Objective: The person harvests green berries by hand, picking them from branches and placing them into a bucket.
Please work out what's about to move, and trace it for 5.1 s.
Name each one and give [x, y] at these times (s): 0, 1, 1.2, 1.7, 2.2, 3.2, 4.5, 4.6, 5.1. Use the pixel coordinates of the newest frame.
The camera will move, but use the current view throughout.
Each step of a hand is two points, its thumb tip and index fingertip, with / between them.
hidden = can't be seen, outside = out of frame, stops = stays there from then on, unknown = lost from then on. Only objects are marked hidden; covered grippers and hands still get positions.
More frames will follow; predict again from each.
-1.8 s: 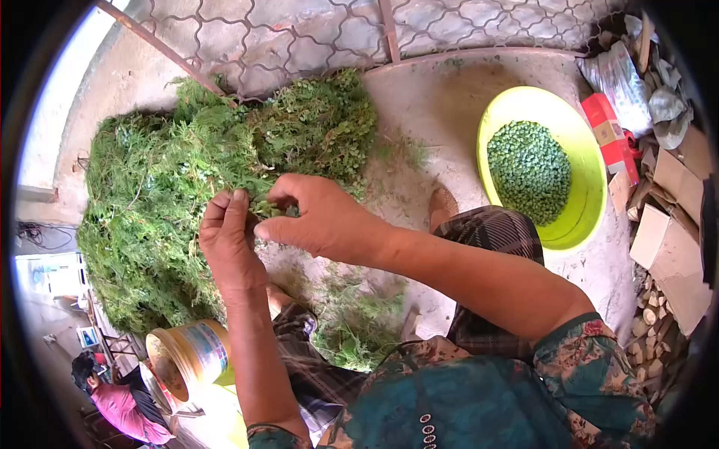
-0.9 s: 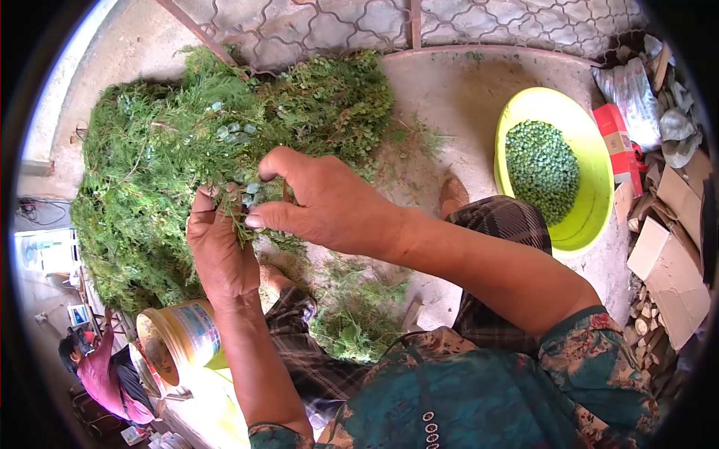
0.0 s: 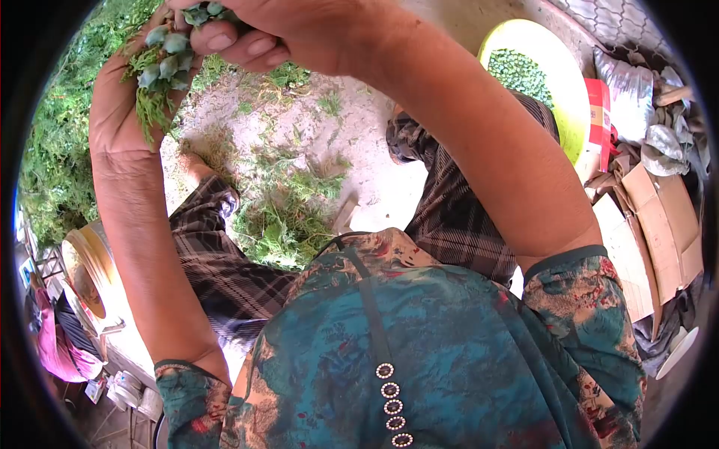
cypress branch with berries: [161, 62] [119, 74] [126, 41] [103, 34] [115, 23] [125, 20] [114, 17] [116, 6] [135, 17]
left hand: [153, 26]/[181, 7] [103, 61]/[113, 53] [103, 48]/[114, 44] unknown
right hand: outside/[231, 4] [565, 99]/[577, 92] [493, 40]/[486, 34] [98, 84]/[119, 39] [138, 19]/[144, 33] [127, 32]/[138, 25] [143, 98]/[142, 93] [141, 90]/[136, 95] [179, 52]/[180, 71]

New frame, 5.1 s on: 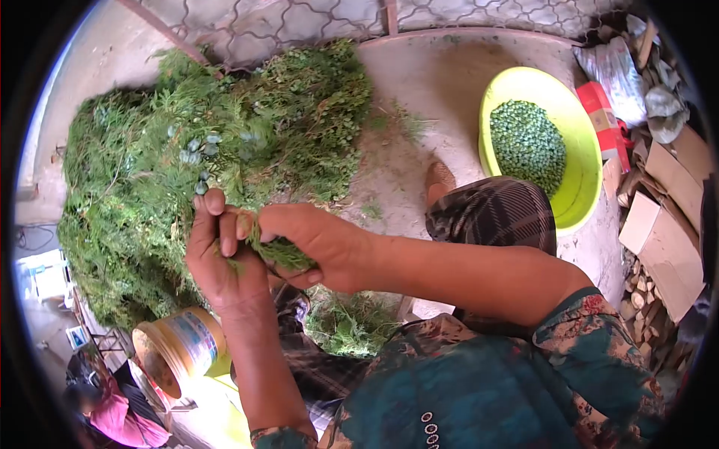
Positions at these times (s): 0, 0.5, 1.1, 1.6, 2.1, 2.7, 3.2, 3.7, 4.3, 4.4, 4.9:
cypress branch with berries: [208, 191] [178, 197] [195, 186] [213, 192] [216, 183] [214, 175] [207, 183] [227, 181] [208, 189] [214, 188] [225, 187]
left hand: [200, 198]/[210, 206] [167, 210]/[163, 219] [192, 214]/[206, 212] [229, 213]/[241, 200] [215, 188]/[246, 189] [229, 190]/[249, 193] [195, 196]/[224, 215] [220, 195]/[236, 200] [203, 205]/[209, 209] [214, 206]/[213, 204] [237, 204]/[230, 193]
right hand: [263, 232]/[267, 243] [286, 226]/[292, 228] [385, 149]/[393, 138] [246, 191]/[242, 168] [259, 202]/[248, 179] [248, 208]/[247, 195] [257, 185]/[248, 198] [233, 202]/[245, 214] [256, 192]/[255, 207] [247, 176]/[247, 202] [245, 180]/[256, 207]

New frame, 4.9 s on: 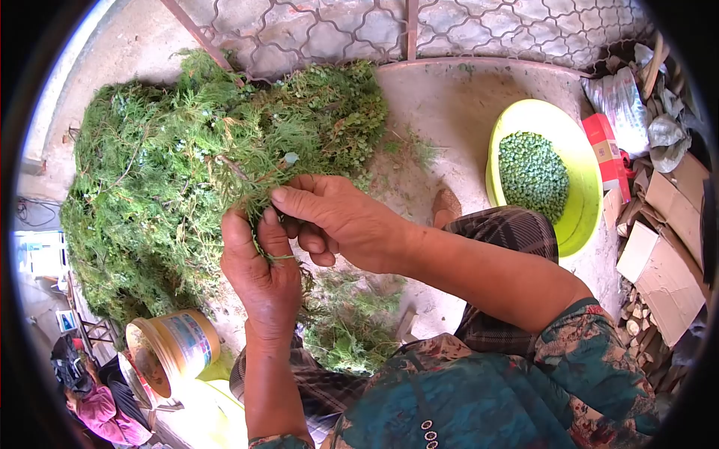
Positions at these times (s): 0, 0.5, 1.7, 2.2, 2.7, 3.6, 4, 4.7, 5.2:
cypress branch with berries: [256, 196] [234, 198] [251, 194] [230, 200] [228, 208] [219, 211] [212, 203] [221, 205] [220, 208]
handful of green berries: hidden [310, 196] [313, 218] hidden hidden hidden hidden [388, 89] [359, 102]
left hand: [266, 214]/[261, 203] [232, 210]/[225, 201] [229, 201]/[234, 202] [216, 230]/[217, 236] [192, 211]/[228, 231] [193, 222]/[211, 241] [181, 224]/[207, 241] [184, 223]/[211, 251] [197, 225]/[223, 259]
right hand: [280, 192]/[285, 219] [315, 164]/[286, 189] [297, 200]/[290, 219] [284, 208]/[291, 204] [272, 210]/[276, 192] [304, 108]/[299, 116] [289, 167]/[298, 196] [359, 68]/[351, 93] [273, 218]/[270, 197]

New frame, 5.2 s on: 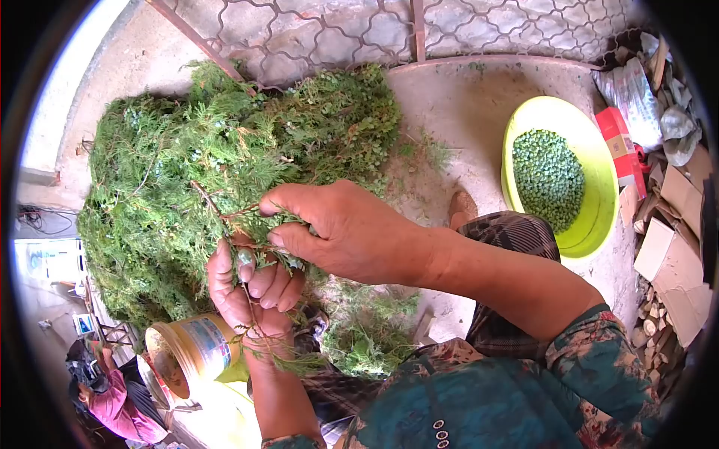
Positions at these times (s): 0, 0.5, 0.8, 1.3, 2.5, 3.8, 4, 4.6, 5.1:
cypress branch with berries: [234, 222] [233, 217] [255, 209] [259, 219] [258, 214] [213, 227] [220, 224] [207, 224] [219, 219]
handful of green berries: [362, 116] [337, 130] hidden hidden hidden [301, 219] [293, 235] hidden hidden
left hand: [213, 239]/[239, 271] [200, 237]/[220, 258] [241, 221]/[252, 223] [296, 223]/[269, 213] [294, 228]/[278, 219] [194, 248]/[218, 278] [207, 246]/[237, 272] [187, 244]/[199, 273] [199, 235]/[212, 268]
right hand: [284, 233]/[281, 212] [310, 154]/[324, 141] [302, 222]/[303, 195] [310, 235]/[309, 216] [308, 228]/[308, 212] [255, 232]/[257, 216] [258, 243]/[255, 223] [269, 195]/[270, 215] [267, 238]/[264, 221]

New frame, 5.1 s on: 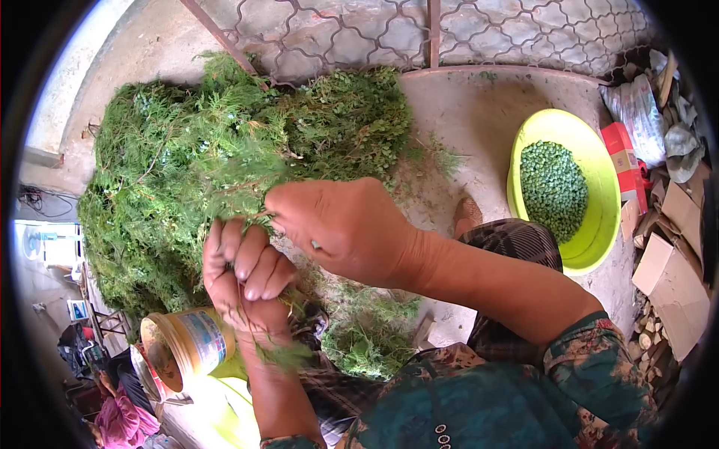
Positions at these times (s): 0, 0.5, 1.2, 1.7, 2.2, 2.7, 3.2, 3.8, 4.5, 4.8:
cypress branch with berries: [236, 208] [242, 204] [248, 214] [242, 220] [238, 213] [249, 214] [263, 206] [266, 219] [253, 233] [241, 233]
handful of green berries: hidden hidden hidden [316, 264] [335, 254] hidden hidden hidden hidden hidden
left hand: [213, 223]/[225, 257] [236, 215]/[241, 210] [223, 221]/[231, 212] [221, 217]/[222, 208] [212, 225]/[210, 206] [228, 216]/[231, 206] [228, 226]/[244, 219] [235, 217]/[259, 224] [224, 211]/[232, 211] [204, 216]/[209, 216]
right hand: [286, 230]/[285, 212] [280, 229]/[279, 231] [281, 256]/[283, 239] [285, 242]/[298, 267] [310, 230]/[312, 246] [285, 255]/[275, 254] [574, 163]/[586, 139] [316, 231]/[335, 248] [309, 260]/[308, 275] [325, 236]/[319, 243]

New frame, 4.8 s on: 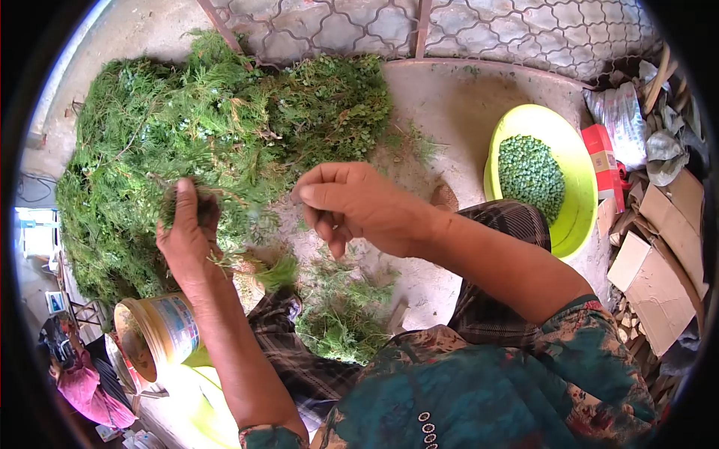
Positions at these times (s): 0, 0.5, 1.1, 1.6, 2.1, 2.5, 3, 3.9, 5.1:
cypress branch with berries: [219, 200] [228, 200] [218, 202] [229, 201] [226, 210] [236, 199] [231, 220] [266, 238] hidden
handful of green berries: hidden hidden hidden hidden hidden hidden [339, 158] hidden [446, 120]
left hand: [183, 181]/[188, 182] [198, 179]/[207, 185] [179, 191]/[189, 201] [203, 193]/[223, 203] [199, 191]/[216, 206] [210, 186]/[232, 204] [189, 226]/[210, 246] [253, 192]/[255, 206] [352, 204]/[348, 198]
right hand: [308, 198]/[300, 208] [274, 226]/[278, 238] [283, 176]/[281, 174] [272, 199]/[270, 191] [291, 178]/[298, 190] [277, 198]/[275, 173] [327, 120]/[311, 147] [288, 197]/[286, 194] [430, 87]/[410, 94]

